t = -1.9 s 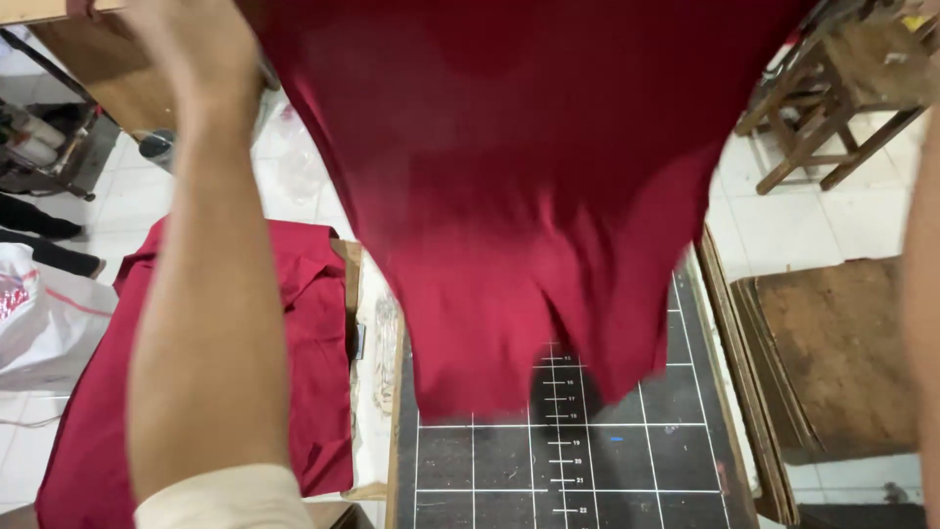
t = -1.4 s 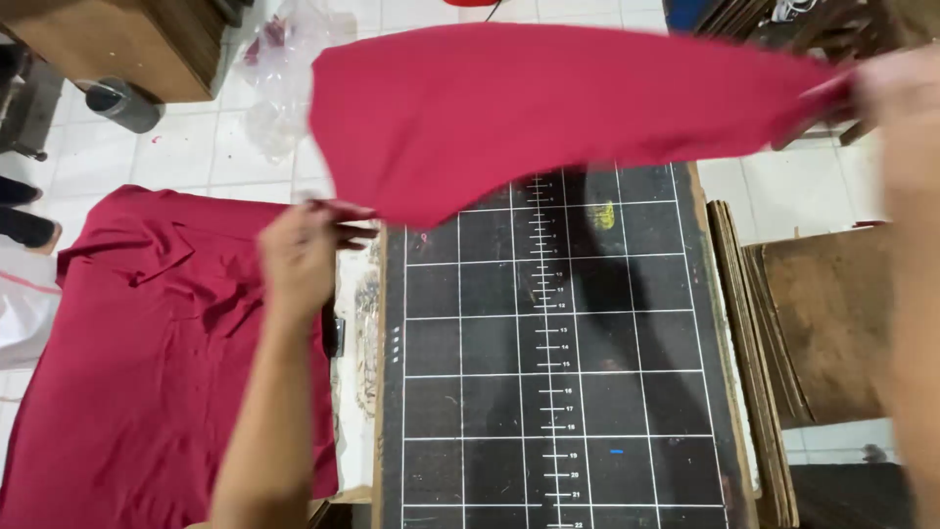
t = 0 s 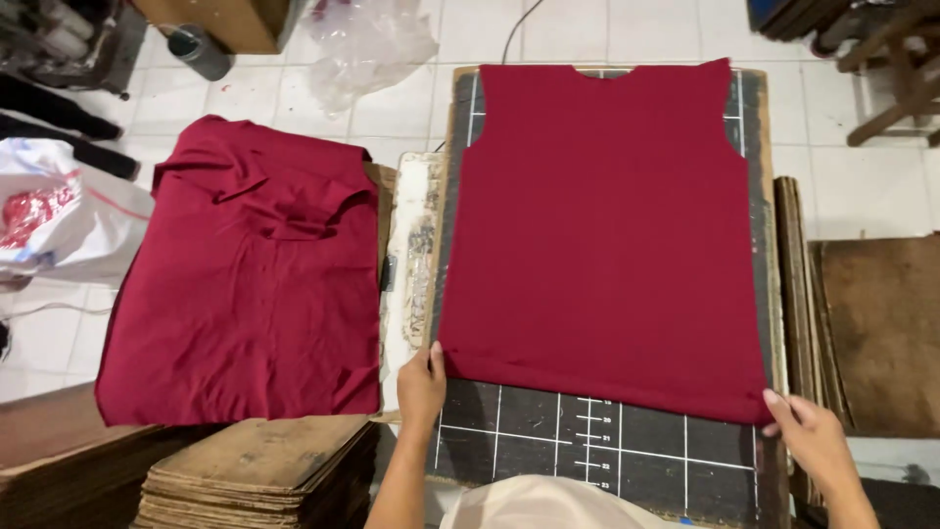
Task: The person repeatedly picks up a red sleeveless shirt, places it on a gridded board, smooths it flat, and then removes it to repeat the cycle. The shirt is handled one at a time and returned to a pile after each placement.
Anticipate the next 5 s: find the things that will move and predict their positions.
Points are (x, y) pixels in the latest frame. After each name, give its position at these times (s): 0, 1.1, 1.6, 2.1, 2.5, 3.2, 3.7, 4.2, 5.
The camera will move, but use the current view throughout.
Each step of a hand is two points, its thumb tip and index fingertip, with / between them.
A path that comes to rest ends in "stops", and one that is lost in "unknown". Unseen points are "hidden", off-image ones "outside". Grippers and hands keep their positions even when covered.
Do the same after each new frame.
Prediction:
red sleeveless shirt: (602, 235) (595, 273) (592, 283) (585, 277) (606, 284) (584, 299) (574, 287) stops
left hand: (437, 347)/(435, 365) (435, 402)/(426, 432) (433, 408)/(422, 435) (433, 426)/(424, 441) (567, 449)/(563, 402) (515, 387)/(494, 343) (507, 377)/(485, 338) (487, 454)/(454, 416) (636, 497)/(573, 459)
right hand: (768, 394)/(764, 422) (764, 451)/(768, 482) (760, 454)/(775, 492) (751, 506)/(766, 527) (619, 422)/(645, 385) (652, 275)/(679, 237) (668, 357)/(708, 333) (674, 464)/(717, 425) (823, 451)/(799, 431)

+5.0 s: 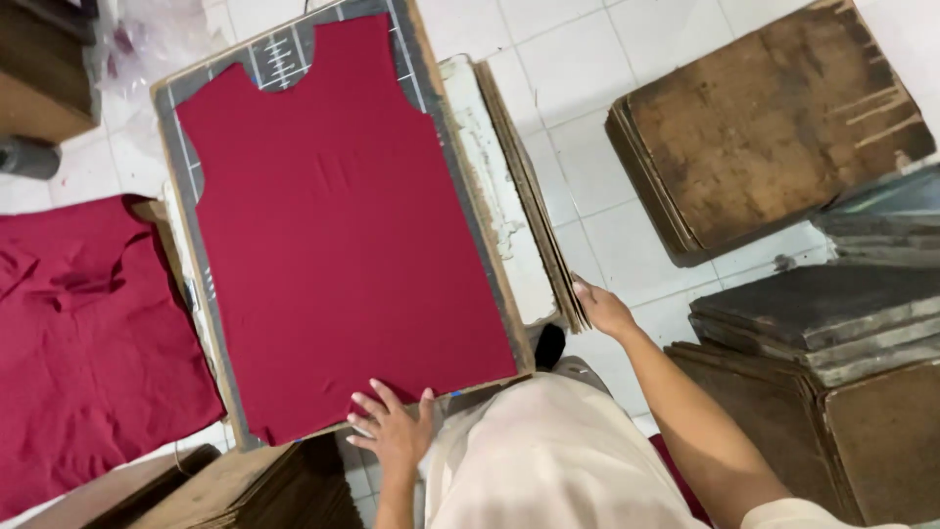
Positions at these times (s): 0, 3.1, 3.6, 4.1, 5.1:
black board with yellowish grid: (536, 198) hidden (478, 297) (457, 146) (363, 197)
left hand: (426, 387)/(370, 379) (122, 446)/outside (267, 383)/(288, 393) (262, 367)/(279, 371) (226, 382)/(216, 376)

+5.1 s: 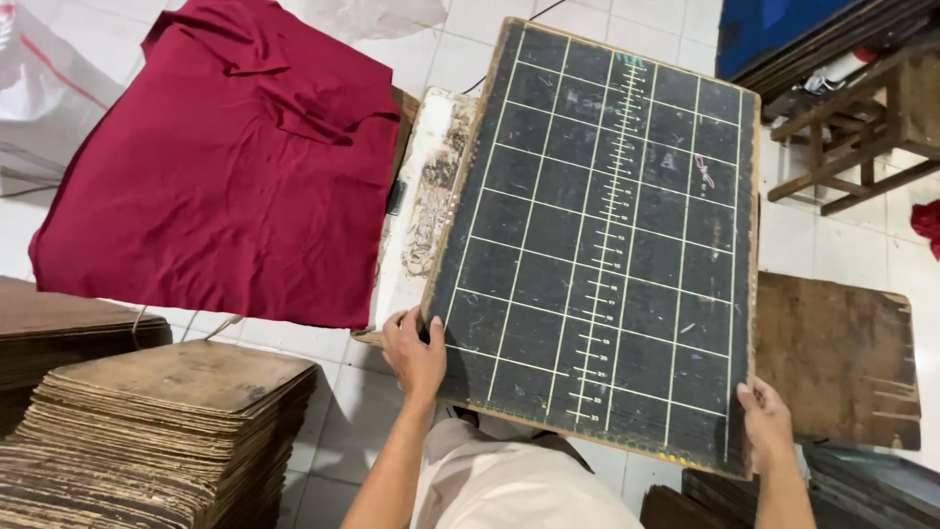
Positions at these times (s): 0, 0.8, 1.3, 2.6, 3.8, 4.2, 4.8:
red sleeveless shirt: (235, 176) (235, 176) (235, 176) hidden hidden hidden (704, 21)
black board with yellowish grid: (609, 235) (613, 262) (609, 254) (614, 239) stops
left hand: (436, 323)/(418, 309) (441, 413)/(416, 345) (435, 407)/(410, 345) unknown
right hand: (741, 386)/(746, 375) (681, 472)/(719, 423) (687, 456)/(734, 411) (727, 398)/(759, 399) unknown

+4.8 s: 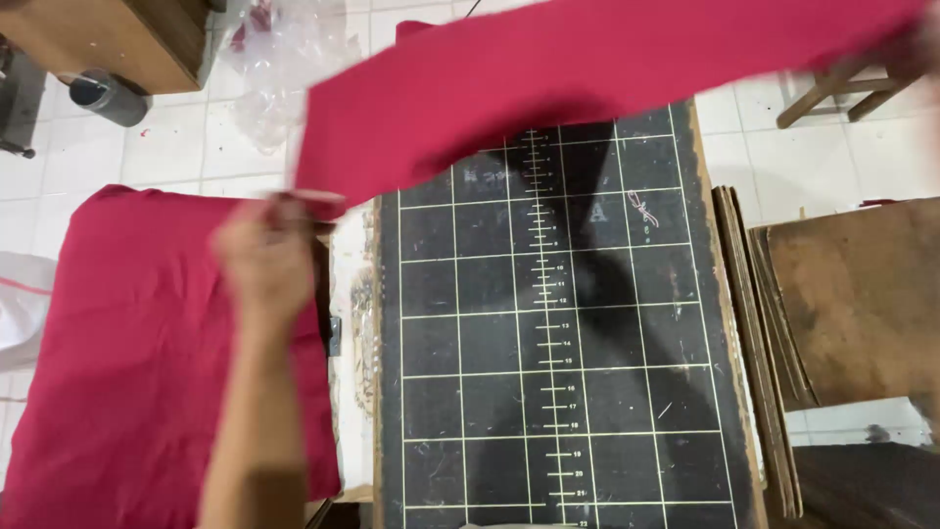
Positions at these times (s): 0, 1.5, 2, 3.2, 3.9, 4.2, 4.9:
red sleeveless shirt: (566, 73) (554, 286) (552, 300) (548, 326) (558, 346) (554, 345) (563, 331)
left hand: (292, 193)/(327, 203) (399, 442)/(395, 471) (399, 470)/(390, 504) (396, 504)/outside (552, 501)/(555, 462) (380, 409)/(331, 391) (573, 338)/(572, 293)
right hand: (822, 29)/(833, 12) (737, 440)/(746, 471) (734, 461)/(756, 489) (733, 496)/outside (580, 482)/(599, 438) outside/(526, 507) (682, 393)/(704, 352)

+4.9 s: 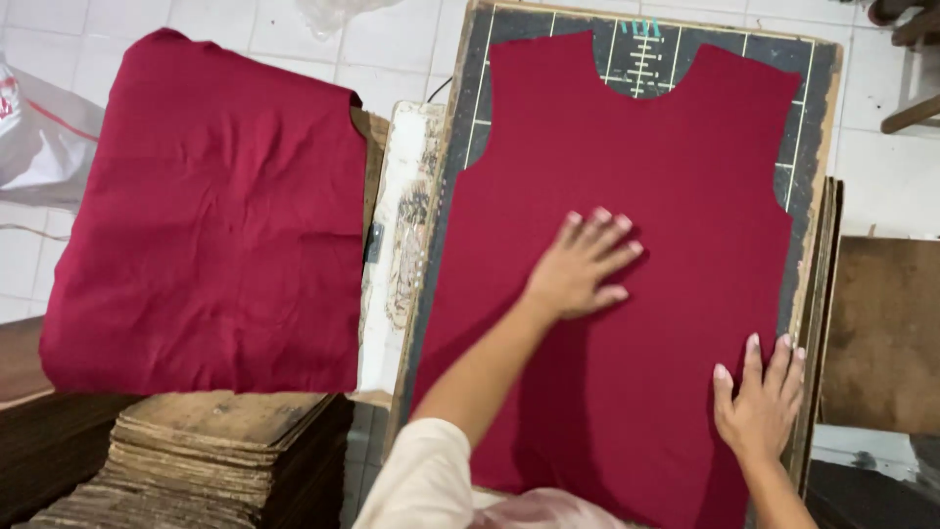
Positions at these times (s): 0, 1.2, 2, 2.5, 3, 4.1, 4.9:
red sleeveless shirt: (609, 287) (598, 289) (601, 305) (604, 298) stops
black board with white grid: hidden hidden hidden hidden (792, 350) (879, 447) outside
left hand: (626, 294)/(639, 247) (513, 280)/(489, 240) (461, 444)/(444, 401) (615, 478)/(572, 440) (562, 485)/(495, 458) (783, 480)/(772, 482) unknown
right hand: (721, 372)/(756, 338) (581, 175)/(599, 129) (529, 491)/(519, 446) (677, 520)/(684, 473) (786, 479)/(767, 457) outside outside

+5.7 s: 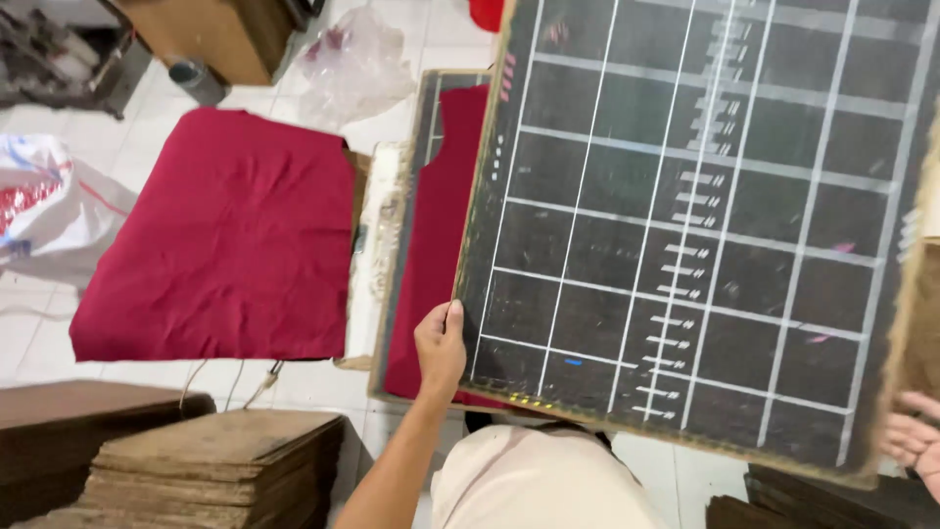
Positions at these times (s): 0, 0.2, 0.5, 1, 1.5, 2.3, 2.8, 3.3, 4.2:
black board with white grid: (698, 206) (619, 212) (561, 223) (557, 224) (550, 219) (549, 248) (561, 228) (559, 223) (542, 236)
left hand: (455, 304)/(466, 316) (420, 319)/(432, 330) (395, 326)/(407, 333) (394, 327)/(391, 319) (398, 348)/(380, 330) (410, 410)/(382, 356) (402, 377)/(388, 358) (402, 378)/(385, 359) (337, 366)/(330, 342)
right hand: (936, 399)/(900, 392) (806, 356)/(809, 359) (733, 337)/(736, 339) (724, 340)/(732, 337) (687, 359)/(722, 343) (662, 436)/(697, 371) (704, 362)/(738, 411) (705, 363)/(749, 413) (582, 323)/(612, 308)

